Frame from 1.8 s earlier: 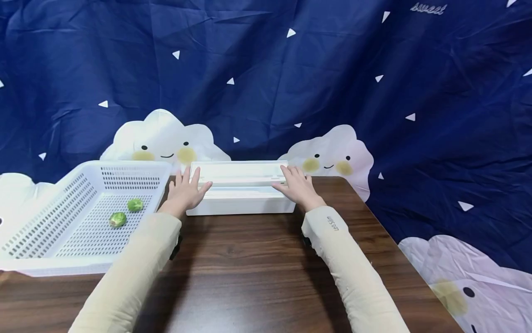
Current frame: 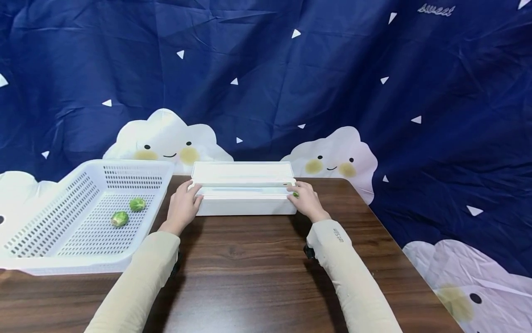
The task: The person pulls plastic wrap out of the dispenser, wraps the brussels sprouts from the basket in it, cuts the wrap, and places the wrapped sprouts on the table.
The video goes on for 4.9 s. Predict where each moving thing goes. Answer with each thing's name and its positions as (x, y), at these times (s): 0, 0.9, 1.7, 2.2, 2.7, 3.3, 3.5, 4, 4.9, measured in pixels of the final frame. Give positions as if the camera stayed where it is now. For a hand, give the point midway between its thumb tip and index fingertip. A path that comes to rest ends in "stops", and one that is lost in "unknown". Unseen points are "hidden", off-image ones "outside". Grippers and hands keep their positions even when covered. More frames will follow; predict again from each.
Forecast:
clear plastic wrap sheet: hidden (244, 190) (244, 189) (245, 188) (245, 185) (244, 182) (245, 181) (246, 179) (244, 175)
left hand: (207, 190) (207, 192) (206, 186) (205, 183) (203, 178) (202, 172) (201, 170) (199, 163) (194, 157)
right hand: (293, 192) (295, 193) (295, 188) (297, 185) (299, 181) (301, 176) (301, 174) (305, 169) (310, 160)

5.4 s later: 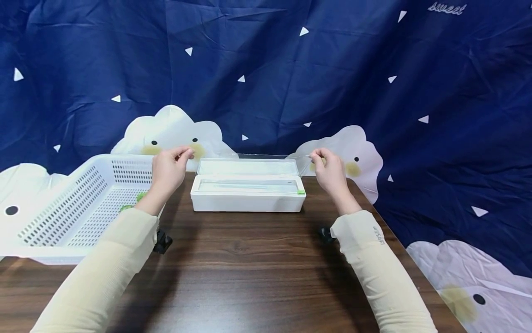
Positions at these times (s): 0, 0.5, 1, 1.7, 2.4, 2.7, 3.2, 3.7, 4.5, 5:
clear plastic wrap sheet: (251, 169) (251, 171) (251, 182) (250, 194) (249, 206) (249, 213) (249, 222) (249, 229) stops
left hand: (199, 150) (196, 154) (195, 170) (194, 194) (191, 215) (192, 226) (197, 243) (200, 256) (203, 262) (203, 263)
right hand: (318, 155) (322, 160) (324, 183) (324, 212) (322, 231) (320, 241) (315, 253) (312, 259) (308, 262) (307, 261)

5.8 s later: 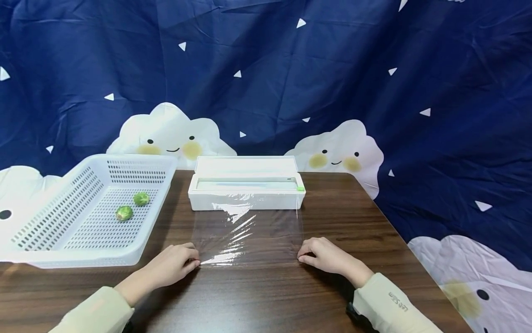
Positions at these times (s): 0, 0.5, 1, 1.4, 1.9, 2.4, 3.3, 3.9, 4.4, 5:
left hand: (205, 263) (204, 263) (206, 260) (203, 263) (209, 250) (189, 212) (136, 158) (122, 157) (129, 179) (131, 204)

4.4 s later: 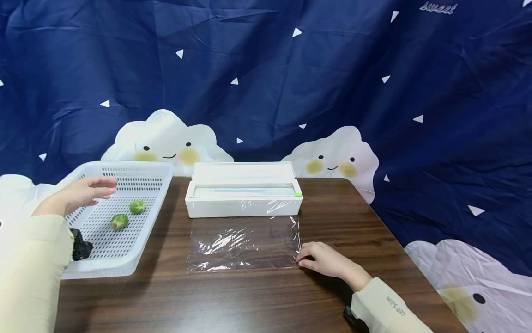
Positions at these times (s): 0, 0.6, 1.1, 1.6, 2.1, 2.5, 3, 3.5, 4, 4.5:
green brussels sprout: (120, 222) (120, 222) (123, 221) (124, 222) (128, 211) (134, 195) (145, 174) (168, 170) (198, 173) (215, 180)
left hand: (125, 185) (127, 211) (129, 219) (130, 220) (134, 211) (143, 194) (152, 172) (175, 168) (202, 172) (221, 180)

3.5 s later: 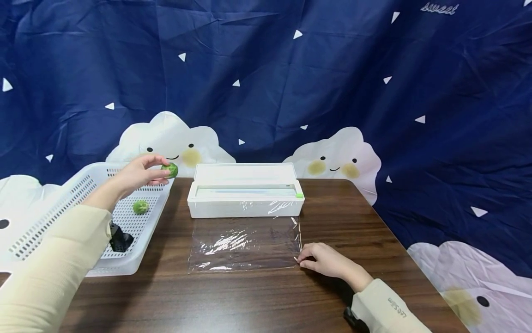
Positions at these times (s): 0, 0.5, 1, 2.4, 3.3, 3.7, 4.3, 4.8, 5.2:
green brussels sprout: (170, 170) (199, 173) (216, 180) (248, 232) (250, 243) stops
left hand: (177, 168) (204, 172) (222, 180) (255, 230) (259, 242) (260, 241) (251, 235) (222, 253) (205, 269)

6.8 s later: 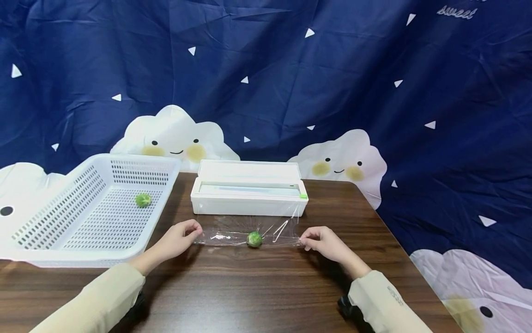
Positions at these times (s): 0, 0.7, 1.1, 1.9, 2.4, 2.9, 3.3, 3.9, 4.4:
clear plastic wrap sheet: (249, 228) (251, 226) (250, 227) (250, 227) (251, 226) (251, 223) (250, 221) (250, 218) (250, 215)
green brussels sprout: (254, 240) (254, 240) (254, 240) (254, 240) (254, 240) (255, 238) (254, 236) (253, 232) (252, 229)
left hand: (208, 233) (211, 232) (212, 237) (214, 238) (235, 232) (257, 237) (258, 237) (254, 234) (251, 230)
right hand: (307, 242) (308, 234) (302, 237) (300, 241) (290, 236) (270, 236) (263, 237) (262, 232) (265, 229)

